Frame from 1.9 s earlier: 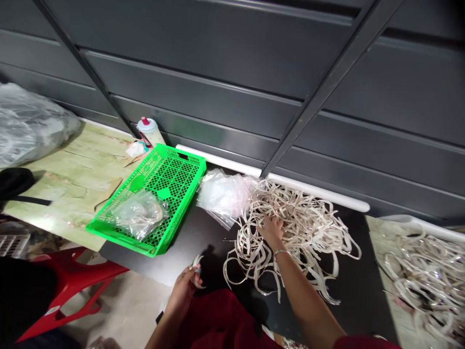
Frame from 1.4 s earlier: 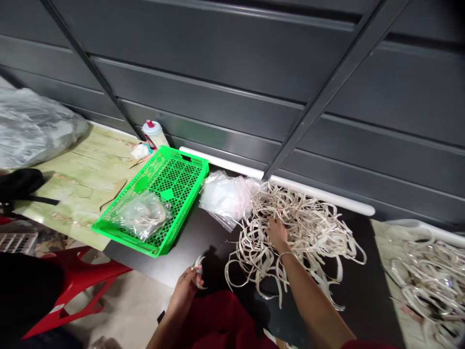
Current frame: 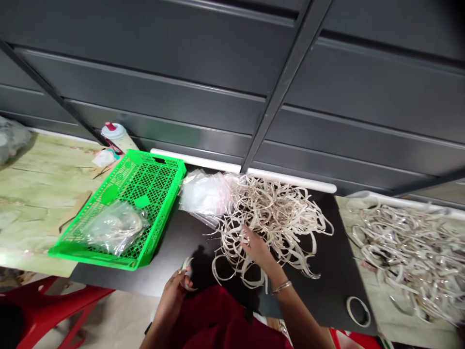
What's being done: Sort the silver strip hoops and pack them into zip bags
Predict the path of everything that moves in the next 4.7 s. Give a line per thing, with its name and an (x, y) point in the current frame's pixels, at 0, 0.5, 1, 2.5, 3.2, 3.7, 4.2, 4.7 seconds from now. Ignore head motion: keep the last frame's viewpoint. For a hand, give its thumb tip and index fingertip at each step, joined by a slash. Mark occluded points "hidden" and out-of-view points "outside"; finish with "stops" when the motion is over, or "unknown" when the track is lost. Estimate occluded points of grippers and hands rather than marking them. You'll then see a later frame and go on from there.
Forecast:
silver strip hoop: (185, 269) (185, 270) (185, 269) (188, 270) (187, 273) (182, 280) (183, 281) (190, 275)
left hand: (188, 269)/(188, 270) (186, 270)/(187, 271) (185, 270)/(186, 270) (188, 269)/(191, 269) (187, 274)/(190, 273) (181, 279)/(184, 280) (183, 279)/(186, 278) (192, 274)/(192, 275)
right hand: (244, 243)/(241, 227) (264, 235)/(257, 233) unknown

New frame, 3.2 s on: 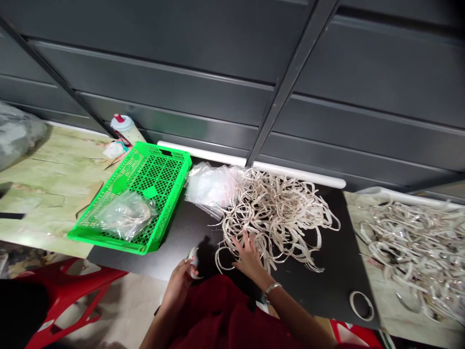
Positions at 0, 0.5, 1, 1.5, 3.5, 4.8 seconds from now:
silver strip hoop: (193, 259) (188, 264) (189, 266) (195, 261) (203, 251) (223, 242)
pile of silver strip hoops: (276, 215) (277, 213) (275, 215) (277, 212) (269, 209) (269, 213)
left hand: (193, 259)/(195, 259) (187, 264)/(190, 265) (189, 264)/(191, 263) (197, 260)/(197, 261) (205, 251)/(203, 252) (225, 248)/(222, 242)
right hand: (237, 262)/(233, 236) (248, 227)/(246, 226) (268, 193)/(268, 191) (250, 218)/(242, 216) (253, 217)/(257, 212) (288, 220)/(299, 217)

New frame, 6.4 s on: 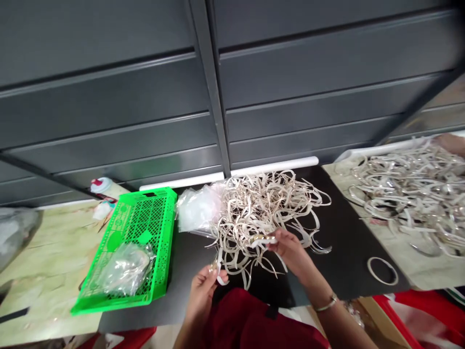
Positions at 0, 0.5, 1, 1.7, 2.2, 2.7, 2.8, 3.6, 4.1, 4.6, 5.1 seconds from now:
silver strip hoop: (217, 269) (217, 277) (222, 273) (234, 259) (243, 259) (251, 259) (247, 262) (261, 261) (244, 276) (249, 274) (243, 286)
silver strip hoop: (263, 241) (228, 282) (227, 271) (237, 259) (246, 259) (255, 259) (250, 265) (266, 260) (248, 274) (254, 272) (247, 284)
clear zip bag: hidden hidden hidden hidden (198, 212) (190, 220) (199, 240) (232, 265) (234, 290) (240, 291) (233, 307)
left hand: (219, 270)/(220, 269) (214, 274)/(224, 280) (226, 290)/(230, 286) (211, 248)/(214, 244) (204, 217)/(201, 215) (194, 230)/(199, 228) (202, 253)/(209, 245) (213, 277)/(219, 268) (236, 277)/(231, 291) (232, 280)/(230, 296) (232, 287)/(229, 302)
right hand: (276, 234)/(275, 239) (231, 266)/(234, 269) (228, 273)/(222, 265) (227, 266)/(221, 264) unknown

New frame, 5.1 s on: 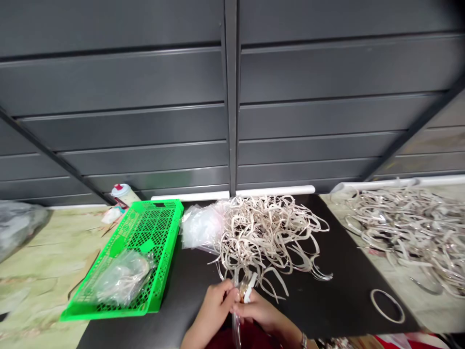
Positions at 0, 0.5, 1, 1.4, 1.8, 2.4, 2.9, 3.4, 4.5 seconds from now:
silver strip hoop: (247, 288) (249, 279) (259, 268) (253, 278) (242, 286) (234, 283) (236, 278) (233, 275) (238, 281)
silver strip hoop: (251, 286) (253, 277) (263, 267) (257, 281) (246, 287) (237, 284) (239, 278) (237, 276) (241, 281)
clear zip bag: (237, 308) (231, 299) (236, 302) (238, 298) (237, 286) (231, 290) (235, 284) (232, 276) (238, 284)
left hand: (237, 288)/(233, 304) (212, 292)/(222, 266) (221, 279)/(226, 286) (226, 274)/(231, 283) (242, 291)/(249, 293) (217, 270)/(215, 285) (225, 277)/(221, 281) (211, 255)/(212, 262) (227, 286)/(226, 296)
right hand: (232, 308)/(232, 305) (236, 301)/(244, 305) (243, 277)/(250, 284) (238, 284)/(237, 294) (229, 301)/(235, 313) (243, 290)/(244, 295) (250, 275)/(254, 283) (247, 281)/(242, 283) (250, 284)/(249, 290)

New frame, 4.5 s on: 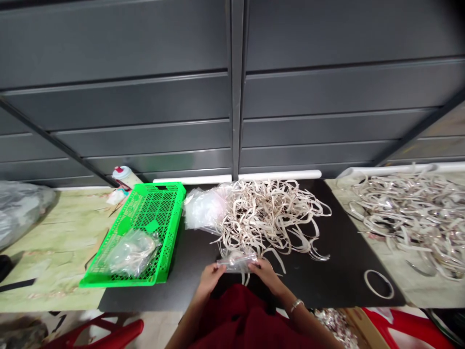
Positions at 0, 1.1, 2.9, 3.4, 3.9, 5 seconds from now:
clear zip bag: (237, 261) (241, 266) (138, 251) stops
left hand: (227, 265)/(226, 272) (224, 256)/(227, 270) (160, 260)/(158, 254) (210, 240)/(205, 235) (217, 232)/(211, 227) (218, 231)/(211, 226)
right hand: (249, 263)/(247, 267) (257, 253)/(259, 262) (236, 241)/(241, 219) (256, 223)/(253, 213) (291, 205)/(297, 188) unknown

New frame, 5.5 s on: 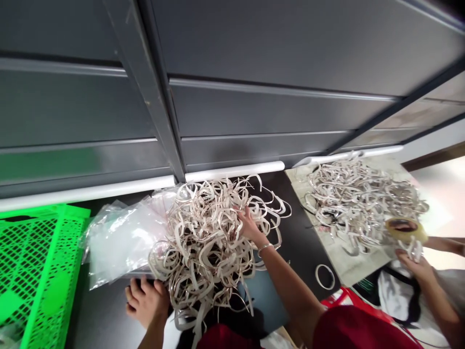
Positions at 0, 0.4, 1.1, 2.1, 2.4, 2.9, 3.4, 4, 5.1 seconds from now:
right hand: (238, 232)/(237, 208) (232, 222)/(221, 210) (253, 219)/(252, 222) (234, 239)/(231, 219) (226, 235)/(217, 221) (270, 198)/(274, 192) (245, 209)/(247, 200) (241, 224)/(243, 226) (239, 211)/(235, 213)

